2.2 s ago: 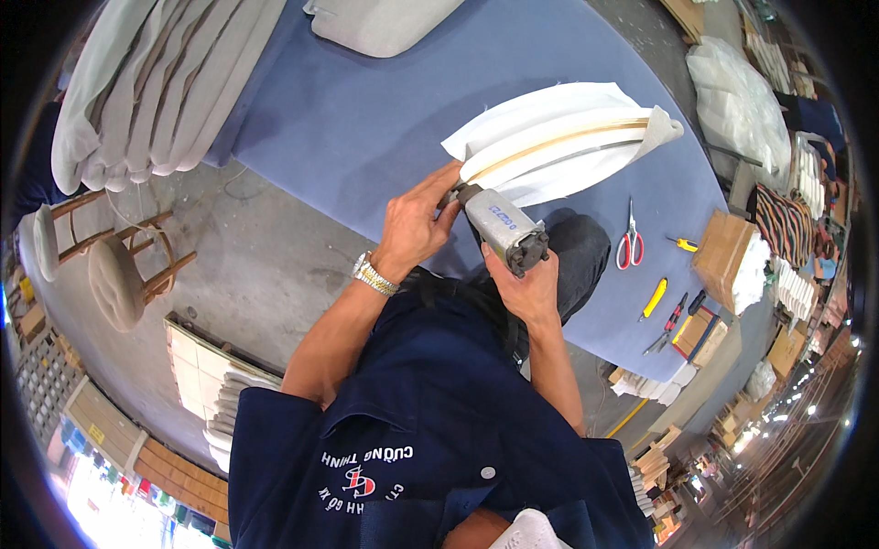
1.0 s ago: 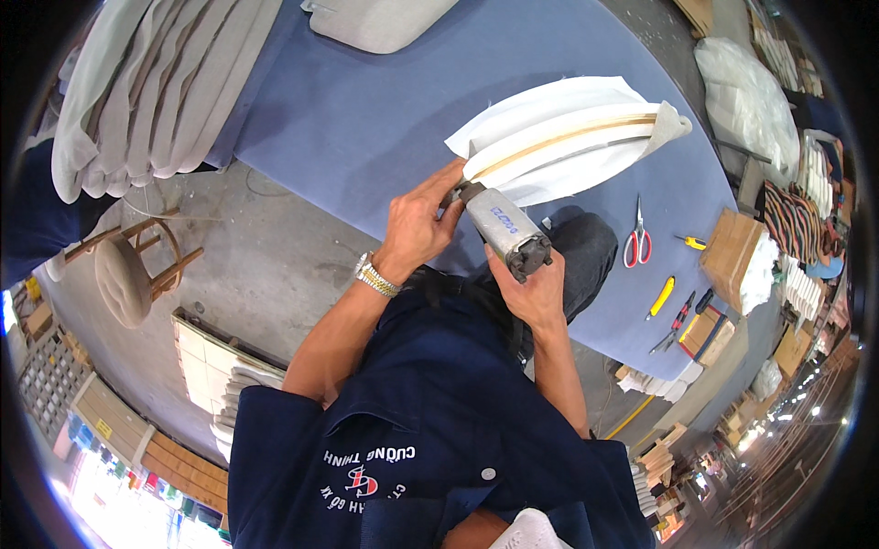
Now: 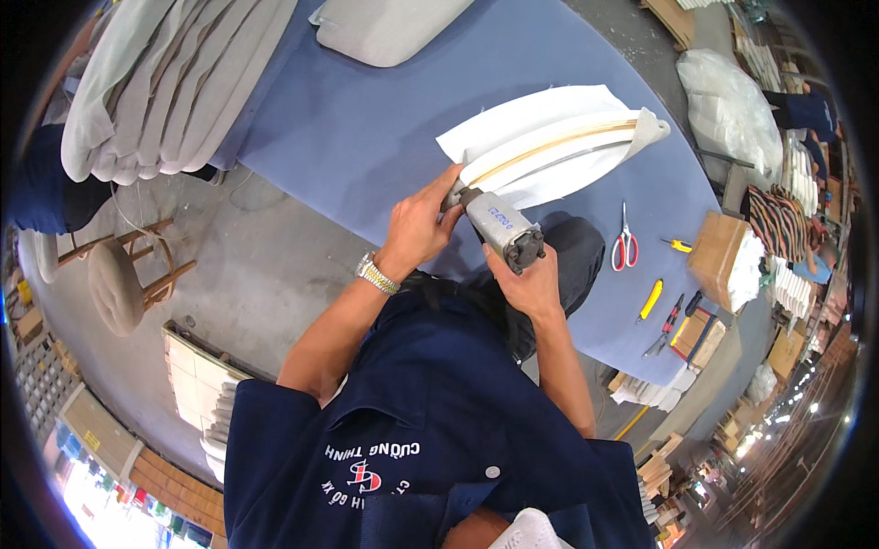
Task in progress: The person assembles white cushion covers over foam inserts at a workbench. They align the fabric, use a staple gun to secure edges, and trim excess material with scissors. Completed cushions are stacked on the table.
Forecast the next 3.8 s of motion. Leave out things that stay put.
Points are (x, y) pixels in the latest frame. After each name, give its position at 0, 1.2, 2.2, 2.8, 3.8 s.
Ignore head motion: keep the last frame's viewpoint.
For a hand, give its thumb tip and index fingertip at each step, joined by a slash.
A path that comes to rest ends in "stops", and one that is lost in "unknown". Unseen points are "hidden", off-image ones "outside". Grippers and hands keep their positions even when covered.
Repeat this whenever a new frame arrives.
pneumatic staple gun: (501, 228) (612, 300) stops
light grey cushion with loose cover: (554, 143) (537, 218) (553, 221) (551, 209) (529, 177)
left hand: (456, 210)/(458, 164) (447, 276)/(471, 235) (463, 274)/(491, 233) (466, 188)/(480, 188) (496, 276)/(497, 209)
right hand: (487, 251)/(495, 231) (614, 288)/(622, 289) (592, 220)/(606, 206) (598, 185)/(593, 196) (555, 163)/(553, 159)

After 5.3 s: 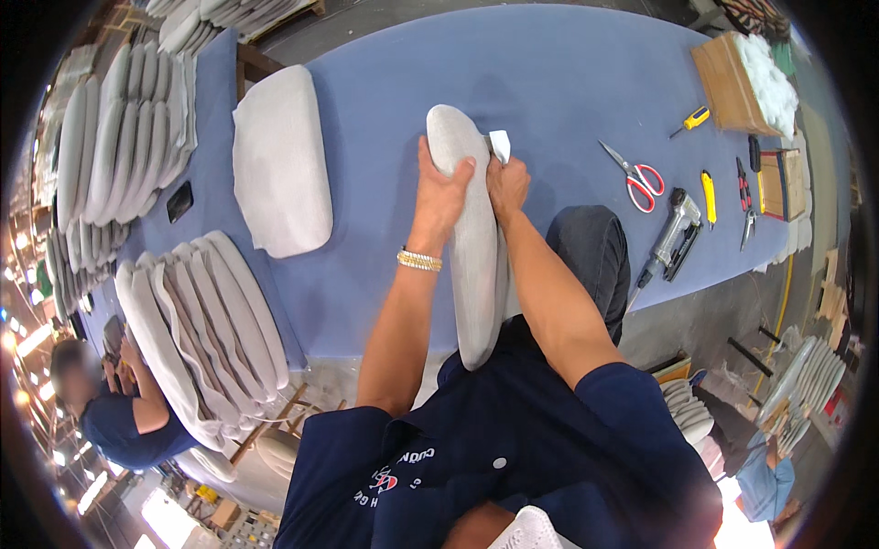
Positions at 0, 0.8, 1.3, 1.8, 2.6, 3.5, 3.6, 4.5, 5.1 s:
light grey cushion with loose cover: (471, 233) (503, 189) (500, 205) (478, 234) (465, 231) (477, 226) (478, 230) (489, 205) (440, 223)
left hand: (469, 160)/(428, 135) (512, 311)/(464, 276) (506, 318)/(462, 281) (467, 161)/(417, 132) (461, 149)/(413, 121) (446, 111)/(420, 109) (471, 146)/(426, 129) (503, 318)/(458, 290) (404, 318)/(400, 306)
right hand: (492, 155)/(496, 163) (522, 204)/(523, 203) (514, 203)/(513, 217) (505, 213)/(506, 223) (477, 124)/(484, 139) (487, 128)/(485, 146) (489, 127)/(488, 145) (516, 132)/(520, 124) outside

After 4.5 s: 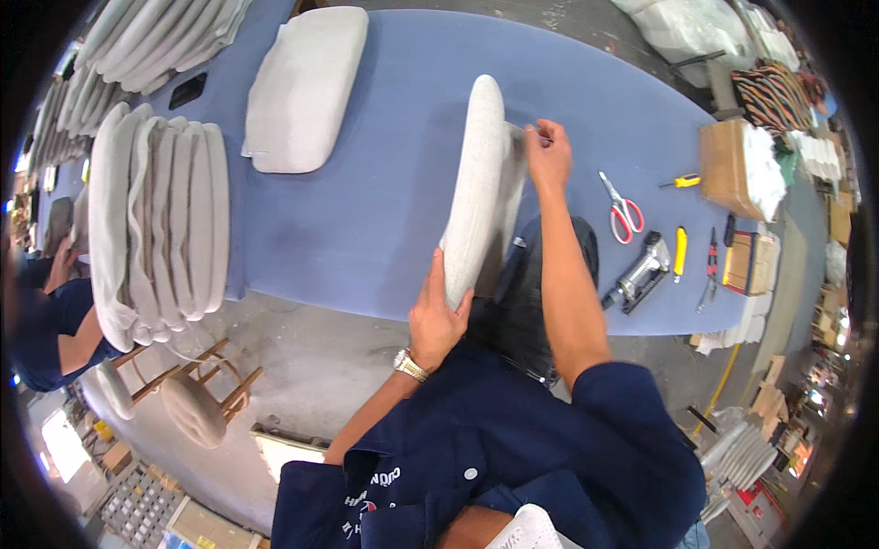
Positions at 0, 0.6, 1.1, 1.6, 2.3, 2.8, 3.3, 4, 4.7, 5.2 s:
light grey cushion with loose cover: (481, 189) (427, 194) (424, 197) (416, 193) (483, 191) (475, 210) (480, 211) (470, 197) (449, 172) (435, 155)
left hand: (469, 292)/(435, 249) (362, 273)/(359, 265) (365, 285)/(395, 281) (341, 273)/(365, 254) (379, 267)/(405, 249) (413, 307)/(380, 282) (434, 311)/(400, 282) (419, 295)/(389, 272) (385, 288)/(363, 259) (365, 281)/(352, 254)
right hand: (532, 126)/(536, 125) outside unknown

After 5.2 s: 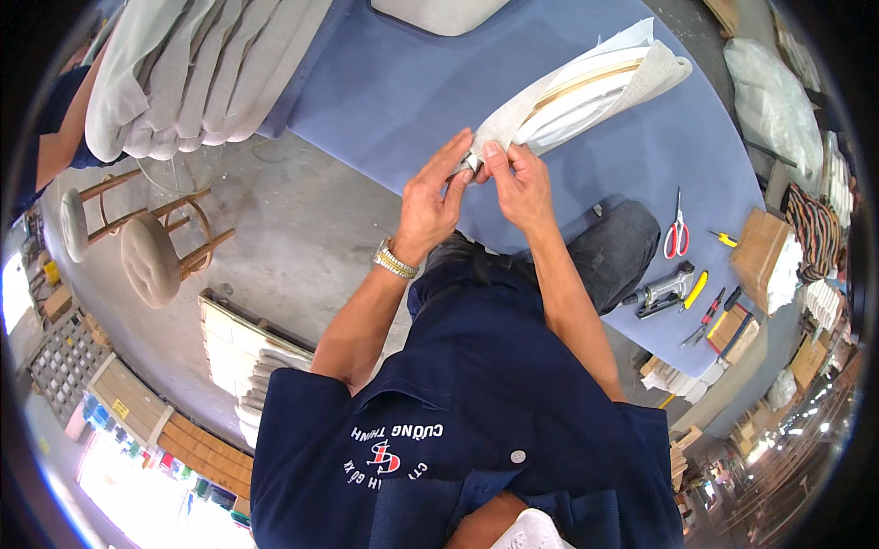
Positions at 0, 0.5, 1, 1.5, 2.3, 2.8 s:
pneumatic staple gun: (665, 291) (665, 291) (665, 291) (665, 291) (667, 299) (643, 283)
light grey cushion with loose cover: (577, 93) (576, 106) (576, 114) (571, 108) (581, 151) (590, 162)
left hand: (467, 172)/(470, 137) (468, 169)/(457, 143) (466, 175)/(458, 147) (460, 170)/(447, 136) (497, 206)/(481, 159) (515, 209)/(502, 161)
right hand: (487, 147)/(485, 168) (490, 163)/(483, 174) (481, 179)/(473, 180) (473, 183)/(469, 189) (660, 294)/(662, 294) (608, 301)/(621, 278)

